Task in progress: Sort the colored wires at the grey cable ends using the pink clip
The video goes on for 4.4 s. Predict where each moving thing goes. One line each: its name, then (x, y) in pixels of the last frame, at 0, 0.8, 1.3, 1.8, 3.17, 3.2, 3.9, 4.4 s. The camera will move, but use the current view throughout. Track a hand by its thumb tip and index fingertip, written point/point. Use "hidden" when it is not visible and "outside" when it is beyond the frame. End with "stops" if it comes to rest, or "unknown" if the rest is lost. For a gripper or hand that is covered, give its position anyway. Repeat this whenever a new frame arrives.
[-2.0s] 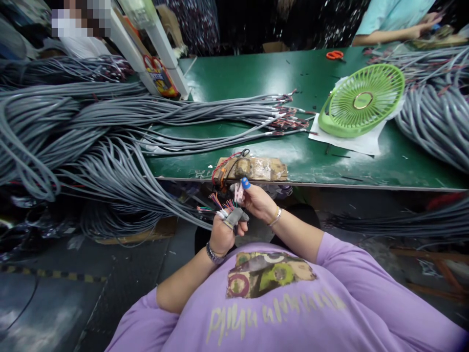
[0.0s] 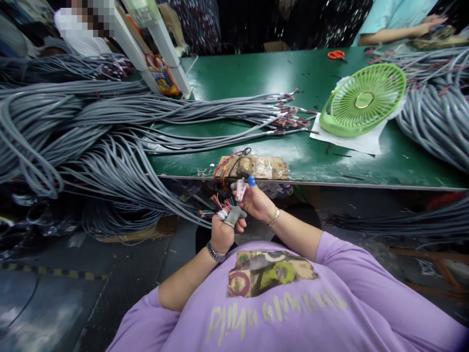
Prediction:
grey cables with colored wire ends: (221, 214) (222, 215) (222, 215) (217, 217) (225, 233) (224, 233) (222, 223) (221, 220)
left hand: (238, 208)/(243, 216) (235, 205)/(235, 210) (235, 208)/(236, 214) (233, 210)/(238, 217) (243, 225)/(247, 236) (240, 223)/(246, 233) (244, 221)/(244, 230) (239, 217)/(240, 230)
right hand: (249, 174)/(236, 186) (246, 180)/(237, 191) (242, 179)/(237, 189) (255, 183)/(249, 194) (241, 222)/(247, 221) (242, 221)/(247, 220) (234, 217)/(241, 215) (237, 212)/(239, 212)

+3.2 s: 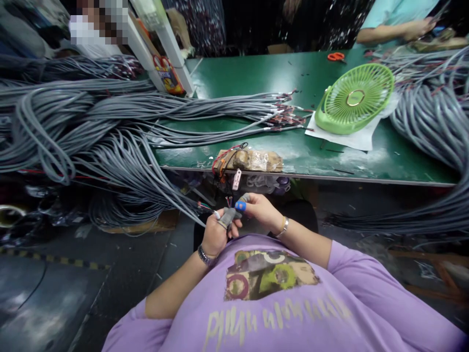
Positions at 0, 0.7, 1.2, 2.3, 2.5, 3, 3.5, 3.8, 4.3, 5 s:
grey cables with colored wire ends: (218, 217) (217, 209) (216, 206) (217, 207) (215, 206) (213, 206) (212, 206) (210, 205) (215, 198) (218, 196)
left hand: (234, 209)/(239, 220) (238, 208)/(238, 217) (233, 205)/(234, 217) (234, 206)/(236, 219) (231, 202)/(234, 216) (227, 201)/(231, 214) (225, 200)/(229, 210) (223, 199)/(226, 208) (233, 198)/(234, 210) (235, 197)/(235, 208)
right hand: (234, 206)/(240, 207) (228, 203)/(235, 203) (231, 199)/(234, 200) (227, 199)/(232, 200) (228, 196)/(232, 198) (228, 198)/(232, 198) (228, 199)/(235, 201) (231, 204)/(237, 204) (235, 176)/(239, 185) (241, 167)/(231, 180)

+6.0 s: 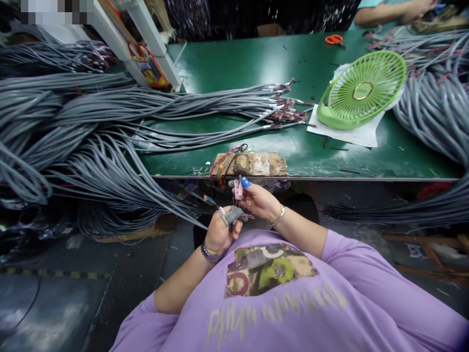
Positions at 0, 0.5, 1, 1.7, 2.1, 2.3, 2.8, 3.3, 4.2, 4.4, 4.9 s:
grey cables with colored wire ends: (221, 211) (219, 216) (217, 212) (216, 218) (213, 220) (216, 220) (217, 220) (214, 214) (216, 212) (216, 219) (225, 219)
left hand: (240, 208)/(240, 220) (238, 212)/(240, 223) (235, 206)/(238, 217) (234, 211)/(238, 222) (228, 209)/(232, 215) (230, 209)/(233, 216) (233, 210)/(236, 218) (231, 211)/(235, 219) (233, 208)/(237, 216) (232, 212)/(237, 221) (249, 221)/(246, 234)
right hand: (239, 177)/(233, 185) (246, 175)/(236, 191) (238, 177)/(236, 189) (247, 173)/(235, 188) (246, 180)/(242, 191) (243, 177)/(235, 189) (243, 174)/(234, 186) (240, 178)/(232, 187) (247, 173)/(235, 185) (245, 183)/(240, 197) (237, 213)/(241, 212)

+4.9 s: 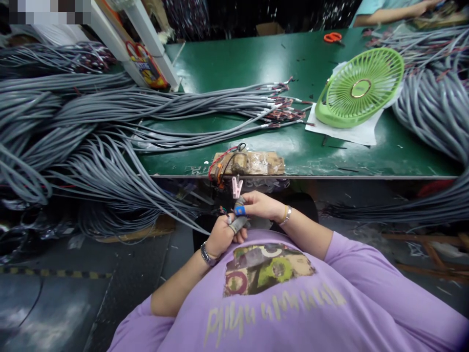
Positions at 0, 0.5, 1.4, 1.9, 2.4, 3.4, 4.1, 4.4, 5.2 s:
grey cables with colored wire ends: (224, 218) (219, 216) (210, 218) (211, 220) (214, 221) (216, 223) (216, 222) (212, 221) (216, 222)
left hand: (247, 220)/(245, 233) (236, 209)/(240, 220) (225, 210)/(230, 214) (225, 211)/(232, 217) (229, 211)/(234, 220) (235, 216)/(239, 227) (233, 214)/(236, 225) (228, 211)/(233, 220) (233, 215)/(237, 224)
right hand: (235, 212)/(239, 211) (235, 206)/(240, 206) (234, 211)/(241, 210) (241, 203)/(244, 206) (231, 212)/(236, 210) (232, 209)/(234, 210) (231, 209)/(237, 210) (235, 212)/(241, 211) (229, 209)/(233, 208)

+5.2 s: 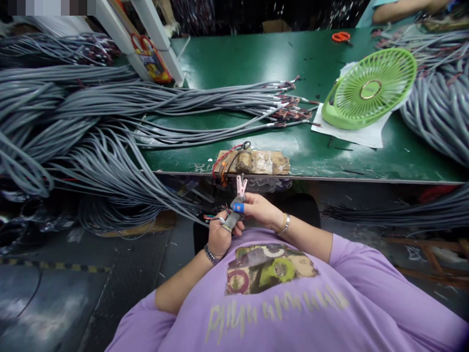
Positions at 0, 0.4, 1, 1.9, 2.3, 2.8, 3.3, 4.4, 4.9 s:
grey cables with colored wire ends: (220, 220) (222, 221) (216, 219) (224, 211) (222, 216) (224, 212) (221, 218) (222, 215) (219, 218)
left hand: (236, 214)/(240, 223) (241, 216)/(242, 227) (234, 213)/(239, 221) (242, 205)/(246, 214) (238, 208)/(243, 215) (240, 205)/(245, 211) (238, 210)/(243, 217) (238, 207)/(242, 213) (236, 209)/(241, 214)
right hand: (233, 208)/(237, 207) (232, 212)/(238, 209) (248, 177)/(242, 191) (248, 169)/(235, 184) (244, 176)/(235, 185) (243, 174)/(238, 185) (249, 172)/(238, 185) (249, 170)/(237, 184) (243, 176)/(235, 186)

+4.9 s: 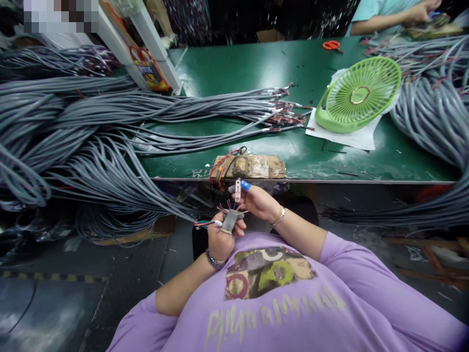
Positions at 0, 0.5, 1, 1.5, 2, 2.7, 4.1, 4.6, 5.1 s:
grey cables with colored wire ends: (217, 223) (220, 218) (220, 220) (228, 223) (225, 221) (219, 217) (223, 218) (217, 224) (215, 225)
left hand: (234, 213)/(239, 218) (236, 210)/(240, 213) (236, 212)/(239, 218) (252, 222)/(249, 235) (244, 217)/(246, 228) (236, 208)/(244, 216) (240, 210)/(243, 215) (231, 214)/(236, 220) (230, 215)/(236, 221)
right hand: (240, 180)/(232, 190) (243, 176)/(236, 193) (247, 177)/(235, 194) (237, 216)/(238, 216) (238, 213)/(241, 213) (244, 177)/(237, 195) (242, 174)/(233, 189) (243, 212)/(242, 210) (237, 210)/(241, 210)

